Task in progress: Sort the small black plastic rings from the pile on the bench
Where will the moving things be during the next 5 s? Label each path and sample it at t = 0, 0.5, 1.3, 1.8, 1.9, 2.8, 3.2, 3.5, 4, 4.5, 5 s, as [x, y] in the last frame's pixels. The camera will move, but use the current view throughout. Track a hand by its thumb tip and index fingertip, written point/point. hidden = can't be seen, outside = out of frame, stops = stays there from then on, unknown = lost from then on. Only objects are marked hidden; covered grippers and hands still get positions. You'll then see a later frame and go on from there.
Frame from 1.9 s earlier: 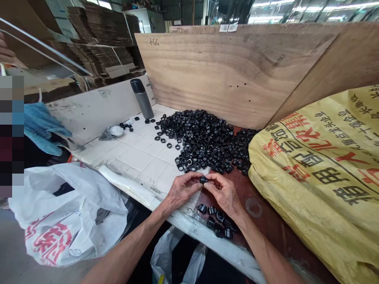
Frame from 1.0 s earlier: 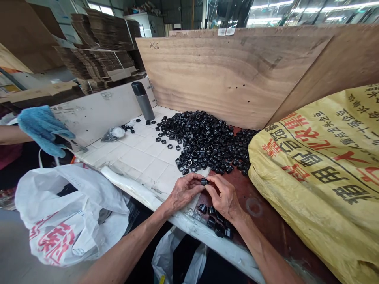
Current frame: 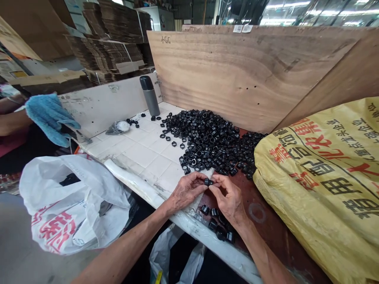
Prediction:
right hand: [213, 185]/[211, 180] [214, 184]/[208, 181] [215, 183]/[211, 178] [212, 184]/[211, 182] [212, 184]/[211, 183] [213, 187]/[211, 182] [212, 184]/[214, 193] [212, 186]/[212, 189] [213, 185]/[208, 184] [212, 186]/[209, 182] [213, 183]/[212, 192]

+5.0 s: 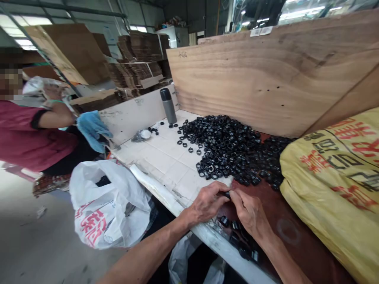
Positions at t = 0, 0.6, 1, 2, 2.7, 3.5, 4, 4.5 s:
handful of black plastic rings: [239, 237] [239, 237] [239, 237] [239, 237] [239, 237] [237, 251] [204, 272] hidden
left hand: [227, 199]/[231, 192] [229, 196]/[228, 191] [228, 195]/[227, 191] [228, 196]/[228, 189] [227, 199]/[232, 193] [235, 251]/[239, 247] [204, 267]/[207, 263] [193, 215]/[194, 209]
right hand: [232, 192]/[232, 202] [231, 196]/[226, 193] [232, 194]/[226, 191] [234, 192]/[233, 202] [233, 195]/[232, 196] [233, 250]/[231, 228] [203, 276]/[200, 262] [246, 240]/[249, 227]

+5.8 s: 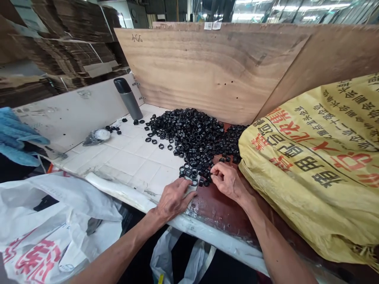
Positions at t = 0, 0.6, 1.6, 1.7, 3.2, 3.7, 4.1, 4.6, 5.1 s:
black plastic ring: hidden [202, 183] [198, 186] [198, 184] [193, 184] [191, 184] [193, 184] stops
right hand: [214, 176]/[213, 176] [208, 183]/[209, 183] [198, 190]/[196, 183] [198, 188]/[195, 181] [194, 186]/[193, 184] [196, 185]/[190, 184] [197, 185]/[193, 182] [196, 185]/[194, 184] [196, 186]/[194, 181]

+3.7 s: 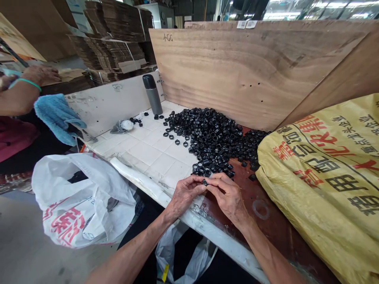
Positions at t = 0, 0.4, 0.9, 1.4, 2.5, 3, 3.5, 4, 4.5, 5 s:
black plastic ring: [204, 182] [206, 183] [207, 183] [207, 183] [207, 184] [203, 186] [207, 189] [203, 205] [205, 209] [205, 209]
left hand: [207, 187]/[207, 181] [207, 188]/[206, 180] [208, 189]/[207, 181] [207, 187]/[206, 180] [206, 188]/[206, 182] [204, 191]/[205, 182] [209, 194]/[209, 185] [207, 205]/[210, 204] [215, 190]/[218, 182] [215, 190]/[215, 180]
right hand: [210, 184]/[205, 182] [211, 185]/[208, 181] [211, 184]/[209, 183] [211, 185]/[209, 179] [212, 187]/[211, 188] unknown

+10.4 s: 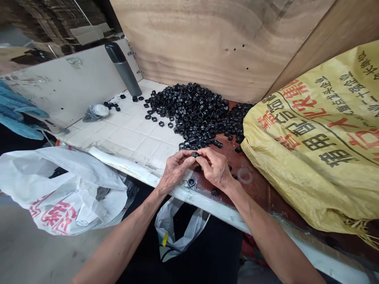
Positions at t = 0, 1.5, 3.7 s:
black plastic ring: [195, 155] [183, 181] [183, 181]
black plastic ring: hidden [200, 162] [192, 159]
left hand: [196, 158]/[197, 153] [183, 159]/[183, 154] [187, 166]/[192, 157]
right hand: [198, 156]/[197, 156] [203, 163]/[198, 162] [193, 164]/[192, 157]

